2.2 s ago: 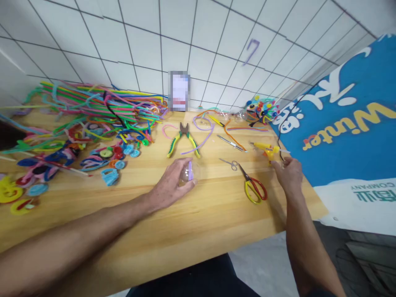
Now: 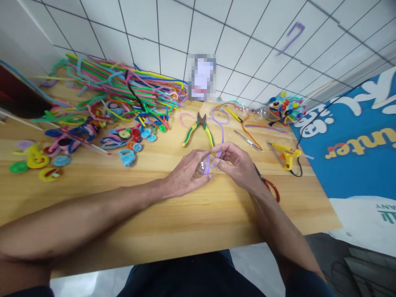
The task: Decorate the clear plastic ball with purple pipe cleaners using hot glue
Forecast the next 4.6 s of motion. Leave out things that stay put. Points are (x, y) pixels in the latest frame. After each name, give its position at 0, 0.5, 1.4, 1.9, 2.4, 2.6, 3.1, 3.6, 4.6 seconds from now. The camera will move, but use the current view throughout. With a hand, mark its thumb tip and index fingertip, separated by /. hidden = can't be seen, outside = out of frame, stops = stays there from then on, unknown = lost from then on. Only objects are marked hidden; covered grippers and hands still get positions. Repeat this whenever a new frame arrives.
long purple pipe cleaner: (222, 147) (220, 144) (219, 142) (219, 143) (221, 141) (223, 141) (216, 141) (212, 142) (212, 144)
left hand: (211, 176)/(214, 154) (212, 177)/(214, 156) (209, 174)/(217, 158) (211, 171)/(216, 161) (211, 173)/(216, 162) (210, 173)/(217, 159) (209, 174)/(218, 156) (208, 173)/(215, 157) (209, 171)/(212, 158)
right hand: (211, 160)/(212, 155) (208, 161)/(211, 152) (211, 165)/(208, 155) (210, 166)/(207, 154) (211, 162)/(209, 158) (211, 163)/(210, 156) (210, 164)/(212, 148) (215, 168)/(214, 161) (206, 177)/(208, 160)

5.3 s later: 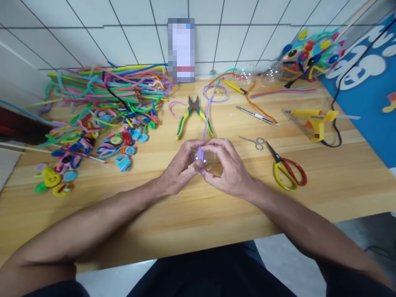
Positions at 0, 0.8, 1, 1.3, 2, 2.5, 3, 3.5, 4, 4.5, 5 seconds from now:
left hand: (202, 162)/(206, 145) (204, 166)/(208, 145) (203, 167)/(208, 145) (203, 166)/(206, 145) (203, 165)/(205, 146) (204, 167)/(206, 145) (203, 168)/(206, 144) (204, 170)/(207, 145) stops

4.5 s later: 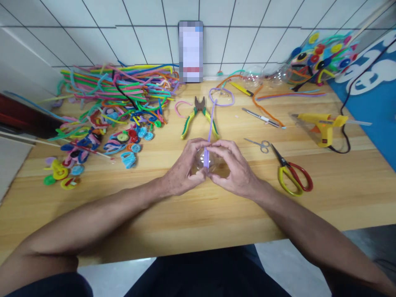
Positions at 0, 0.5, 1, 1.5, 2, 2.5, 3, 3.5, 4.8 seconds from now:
left hand: (209, 172)/(213, 146) (209, 171)/(212, 147) (208, 173)/(211, 147) (206, 173)/(215, 147) (209, 176)/(216, 150) (211, 176)/(212, 146) (210, 177)/(216, 145) (215, 170)/(215, 143) (213, 160)/(212, 144)
right hand: (209, 170)/(203, 148) (209, 170)/(203, 149) (209, 171)/(203, 149) (212, 164)/(214, 144) (206, 173)/(212, 144) (206, 173)/(214, 142) (207, 170)/(217, 138) (211, 170)/(212, 141) (212, 169)/(208, 147)

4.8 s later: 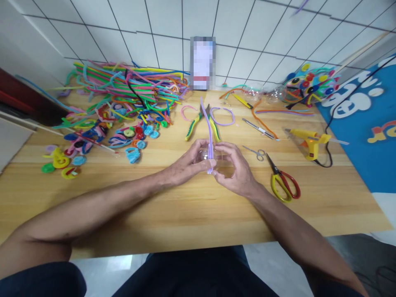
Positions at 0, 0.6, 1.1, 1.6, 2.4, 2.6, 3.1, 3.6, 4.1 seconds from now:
left hand: (217, 162)/(215, 148) (215, 167)/(214, 147) (214, 167)/(215, 147) (210, 157)/(214, 146) (212, 164)/(216, 144) (213, 165)/(217, 143) (213, 167)/(220, 146) stops

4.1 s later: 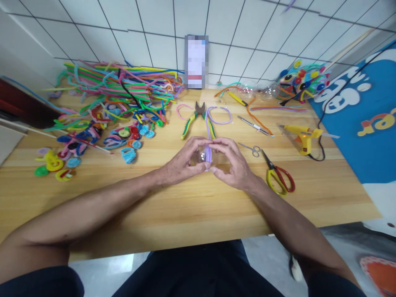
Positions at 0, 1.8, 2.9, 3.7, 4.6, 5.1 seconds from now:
long purple pipe cleaner: (209, 136) hidden (203, 131) (202, 138) (203, 135) (200, 135)
yellow hot glue gun: (304, 134) (304, 134) hidden (246, 144) (249, 146) (242, 150)
right hand: (210, 168)/(207, 146) (217, 154)/(219, 140) unknown

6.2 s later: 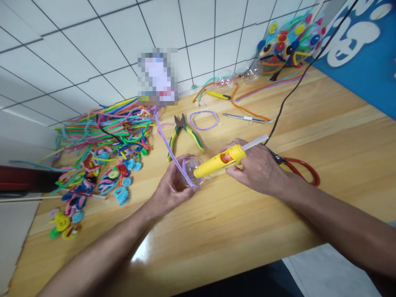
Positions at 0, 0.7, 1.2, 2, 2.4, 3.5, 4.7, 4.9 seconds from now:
long purple pipe cleaner: (174, 158) (174, 157) (174, 158) (174, 157) (173, 157) (174, 158) (184, 151) (186, 150)
yellow hot glue gun: (223, 159) (223, 160) (222, 159) (223, 160) (224, 161) (224, 161) (315, 110) (305, 115)
right hand: (230, 160)/(221, 153) (231, 160)/(223, 155) (231, 160)/(224, 155) (231, 160)/(223, 156) (232, 161)/(223, 154) (231, 161)/(224, 156) (303, 128)/(315, 121) (266, 149)/(267, 140)

